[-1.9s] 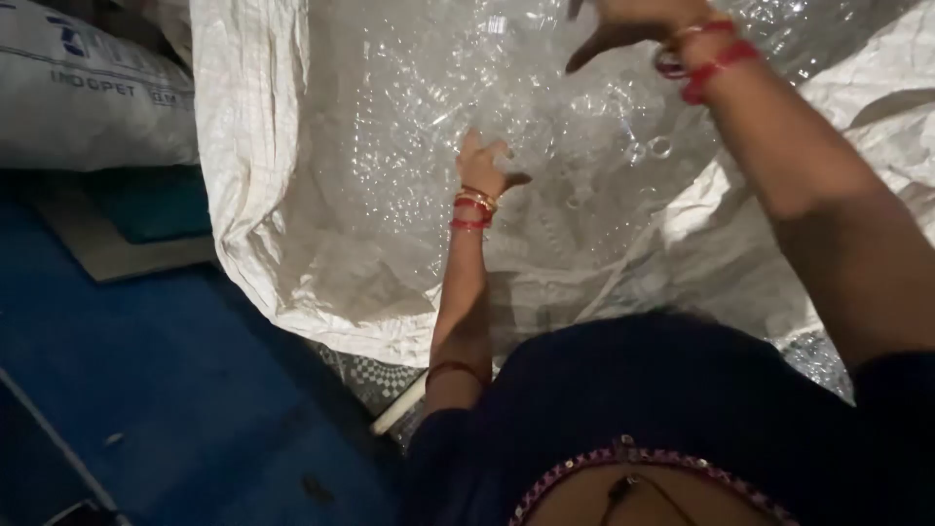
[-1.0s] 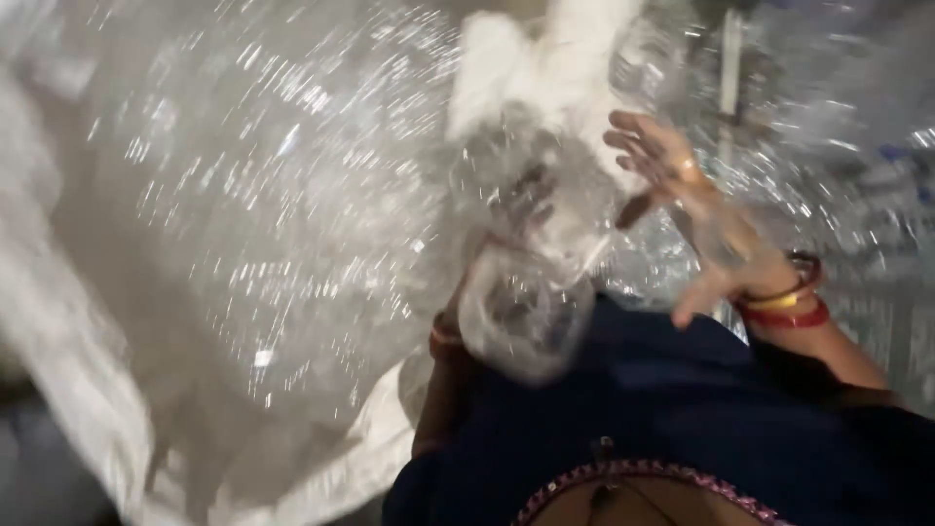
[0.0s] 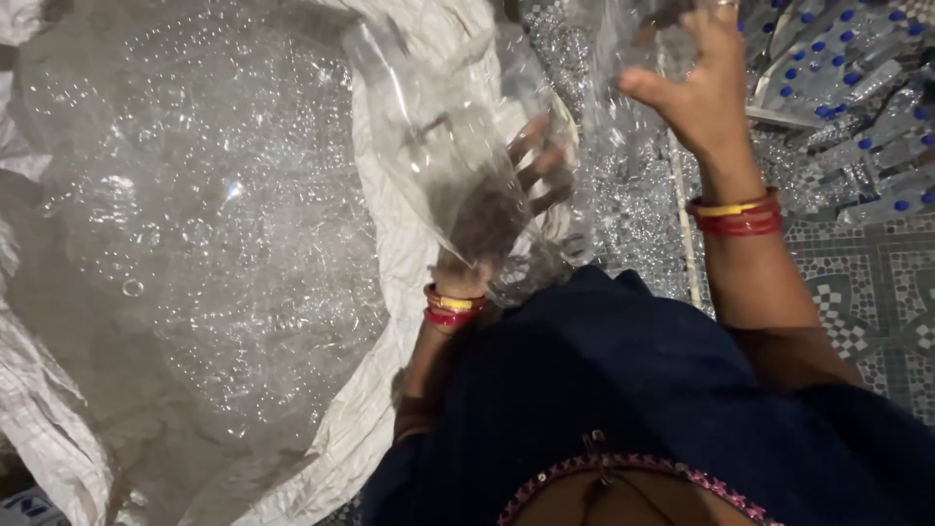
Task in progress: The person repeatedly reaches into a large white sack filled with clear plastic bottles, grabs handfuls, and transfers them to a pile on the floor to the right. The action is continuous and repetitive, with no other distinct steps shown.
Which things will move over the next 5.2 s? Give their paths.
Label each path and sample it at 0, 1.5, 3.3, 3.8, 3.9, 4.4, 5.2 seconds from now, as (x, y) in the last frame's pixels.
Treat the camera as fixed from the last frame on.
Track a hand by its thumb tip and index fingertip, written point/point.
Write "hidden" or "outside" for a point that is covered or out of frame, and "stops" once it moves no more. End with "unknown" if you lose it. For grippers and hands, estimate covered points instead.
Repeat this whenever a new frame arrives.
bunch of clear plastic bottles: (460, 161) (511, 170) hidden hidden hidden hidden hidden
bunch of clear plastic bottles: hidden hidden hidden hidden hidden (326, 297) (388, 273)
bunch of clear plastic bottles: hidden hidden hidden hidden hidden (252, 116) (555, 158)
left hand: (461, 216)/(519, 120) (492, 220)/(515, 139) (378, 281)/(343, 300) (339, 331)/(306, 318) (333, 325)/(303, 314) (374, 322)/(357, 322) (369, 382)/(345, 305)
right hand: (619, 99)/(667, 32) (634, 170)/(607, 92) unknown

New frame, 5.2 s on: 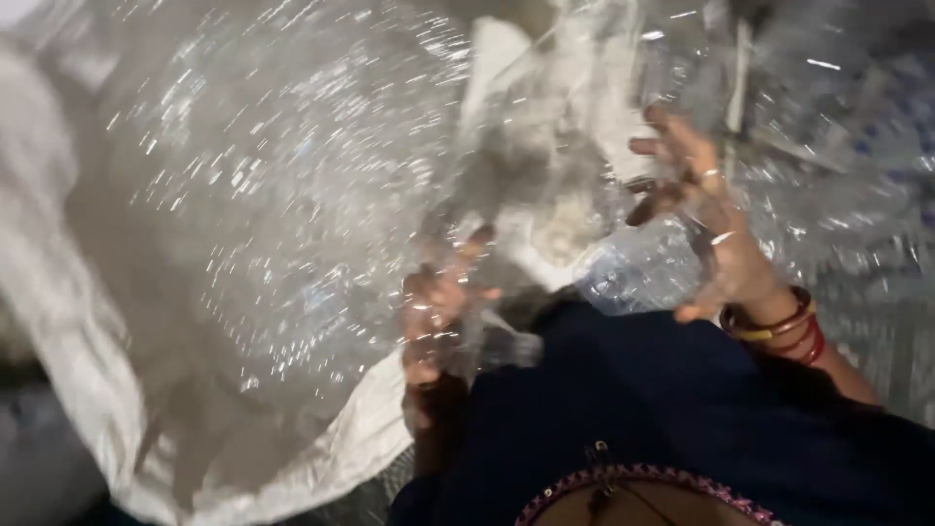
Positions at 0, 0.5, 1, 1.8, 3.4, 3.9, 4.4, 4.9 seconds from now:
bunch of clear plastic bottles: (475, 270) (581, 204) (608, 211) (601, 166) hidden hidden hidden hidden
bunch of clear plastic bottles: (679, 190) (825, 167) (769, 97) hidden hidden hidden hidden hidden
bunch of clear plastic bottles: hidden hidden hidden hidden hidden (320, 206) (476, 254) (528, 195)
bunch of clear plastic bottles: hidden hidden hidden hidden hidden (375, 106) (675, 189) hidden
left hand: (436, 371)/(435, 294) (538, 214)/(576, 192) (547, 253)/(611, 213) (627, 207)/(635, 167) (304, 189)/(301, 171) (311, 218)/(312, 189) (462, 252)/(547, 191) (530, 216)/(585, 196)
right hand: (686, 318)/(678, 166) (807, 252)/(869, 106) (736, 121)/(796, 31) (768, 93)/(850, 35) (399, 104)/(415, 85) (372, 102)/(383, 78) (595, 237)/(717, 133) unknown

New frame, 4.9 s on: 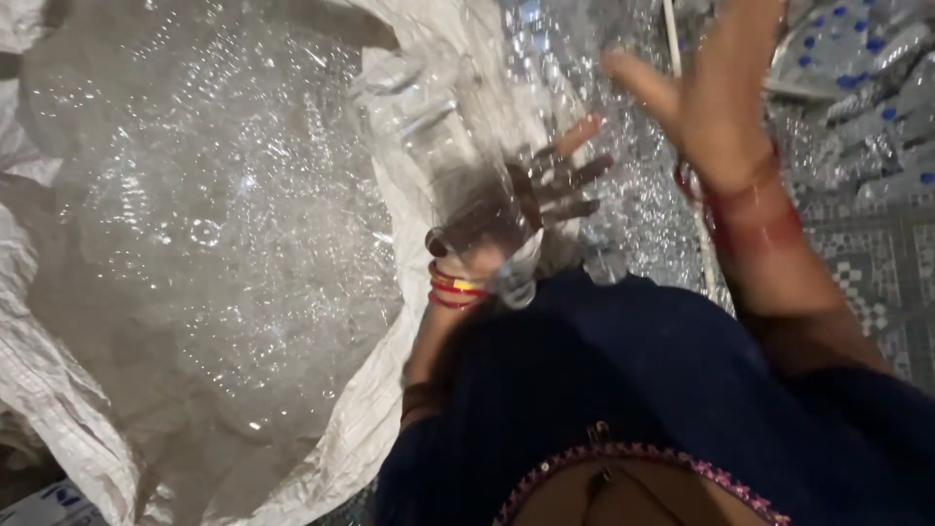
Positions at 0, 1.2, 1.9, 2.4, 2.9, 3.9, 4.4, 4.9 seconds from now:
large white woven sack: (226, 248) (226, 248) (226, 248) (170, 366) (201, 361) (184, 379) stops
bunch of clear plastic bottles: (475, 175) (672, 106) hidden hidden hidden hidden hidden hidden
bunch of clear plastic bottles: hidden hidden hidden hidden hidden (285, 170) (239, 185) (187, 202)
left hand: (480, 197)/(534, 164) (524, 118)/(554, 116) (174, 434)/(103, 501) (213, 484)/(187, 513) (106, 458)/(104, 454) (243, 245)/(175, 251) (102, 351)/(123, 336) (275, 345)/(258, 345)

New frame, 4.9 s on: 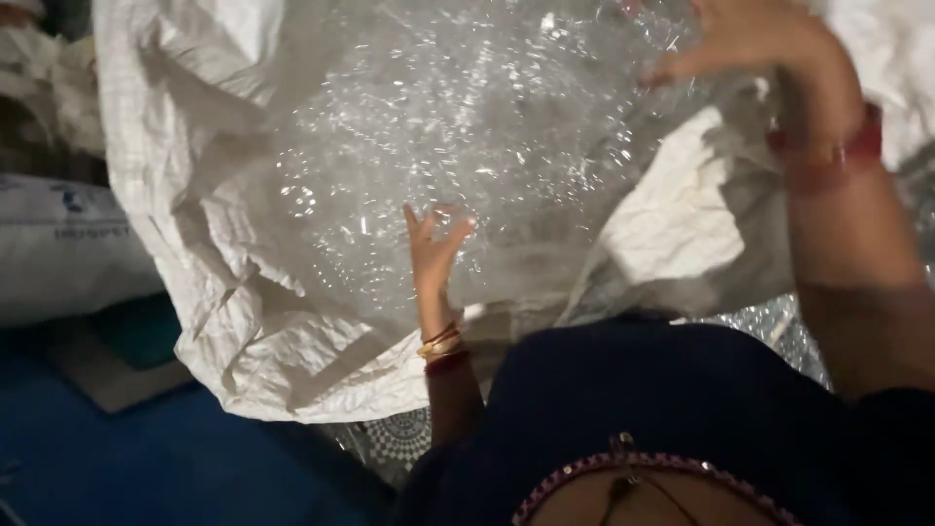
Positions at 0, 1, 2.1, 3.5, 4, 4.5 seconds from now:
bunch of clear plastic bottles: (446, 216) outside outside hidden hidden hidden
bunch of clear plastic bottles: (657, 44) outside hidden hidden hidden hidden
bunch of clear plastic bottles: hidden hidden hidden hidden (679, 147) (642, 108)
left hand: (468, 220)/(442, 207) outside outside (636, 113)/(632, 41) (652, 114)/(665, 103) (574, 105)/(640, 77)
right hand: (661, 99)/(638, 26) outside outside unknown

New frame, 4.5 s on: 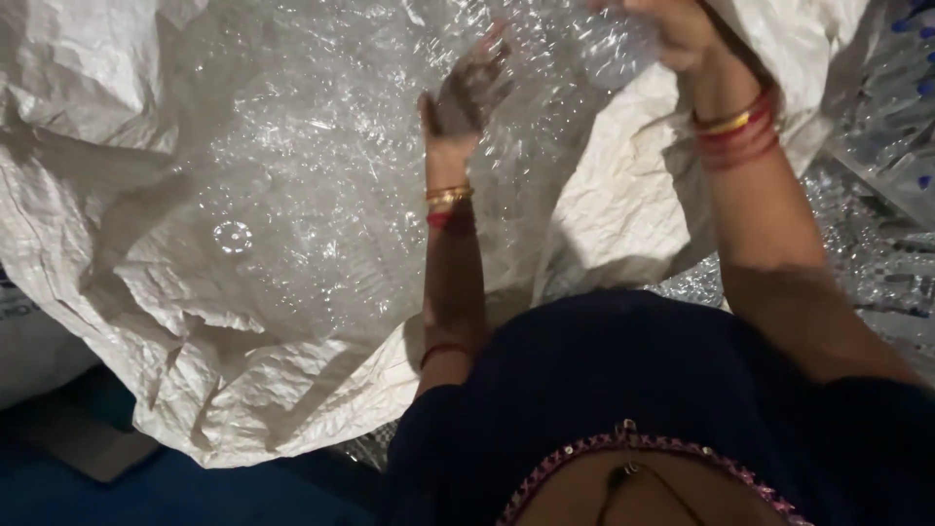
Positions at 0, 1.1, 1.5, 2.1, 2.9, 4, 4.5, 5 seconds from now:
bunch of clear plastic bottles: (489, 80) (801, 144) (814, 144) (879, 200) outside outside outside hidden
bunch of clear plastic bottles: (621, 41) outside outside outside hidden hidden hidden hidden
left hand: (418, 95)/(480, 48) (717, 194)/(818, 133) (756, 147)/(844, 126) (798, 327)/(856, 121) (918, 301)/outside (834, 213)/(806, 93) (644, 225)/(619, 166) (653, 225)/(626, 163)
right hand: (611, 45)/(596, 4) outside outside (918, 276)/outside (884, 131)/(919, 104) outside outside outside

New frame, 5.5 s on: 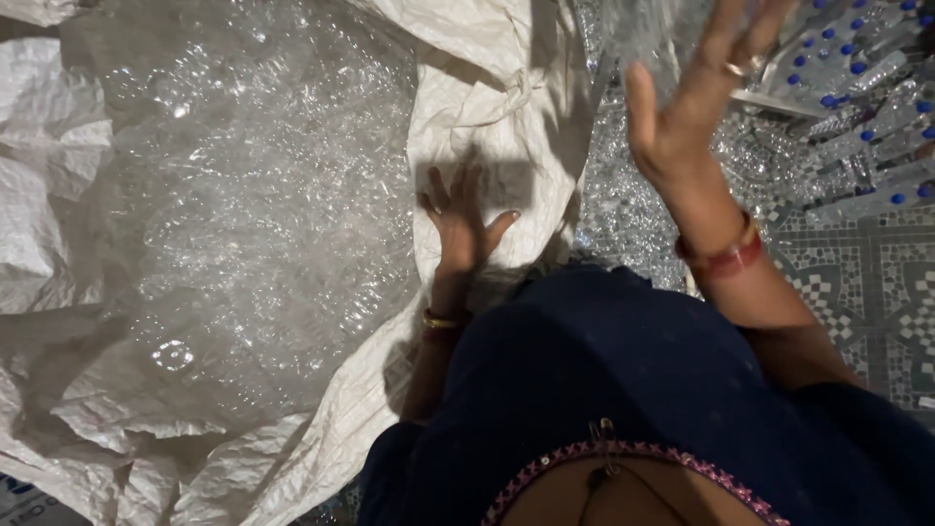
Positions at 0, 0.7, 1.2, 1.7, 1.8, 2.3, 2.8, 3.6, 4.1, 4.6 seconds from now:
bunch of clear plastic bottles: hidden hidden hidden hidden hidden (293, 341) (297, 286) (342, 367) (599, 246) (639, 221)
bunch of clear plastic bottles: hidden hidden hidden hidden hidden hidden (281, 215) (370, 316) (723, 200) (773, 95)
left hand: (518, 216)/(475, 170) (520, 216)/(481, 172) (488, 239)/(496, 224) (388, 369)/(380, 323) (428, 368)/(406, 326) (275, 344)/(293, 324) (254, 291)/(261, 265) (390, 449)/(363, 367) (606, 341)/(619, 256) (658, 320)/(658, 233)
right hand: (648, 77)/outside (647, 42)/outside (430, 163)/(413, 142) (450, 152)/(412, 152) (451, 151)/(412, 147) (411, 159)/(426, 68) (249, 205)/(250, 181) (406, 383)/(334, 259) (701, 289)/(711, 194) (750, 129)/outside

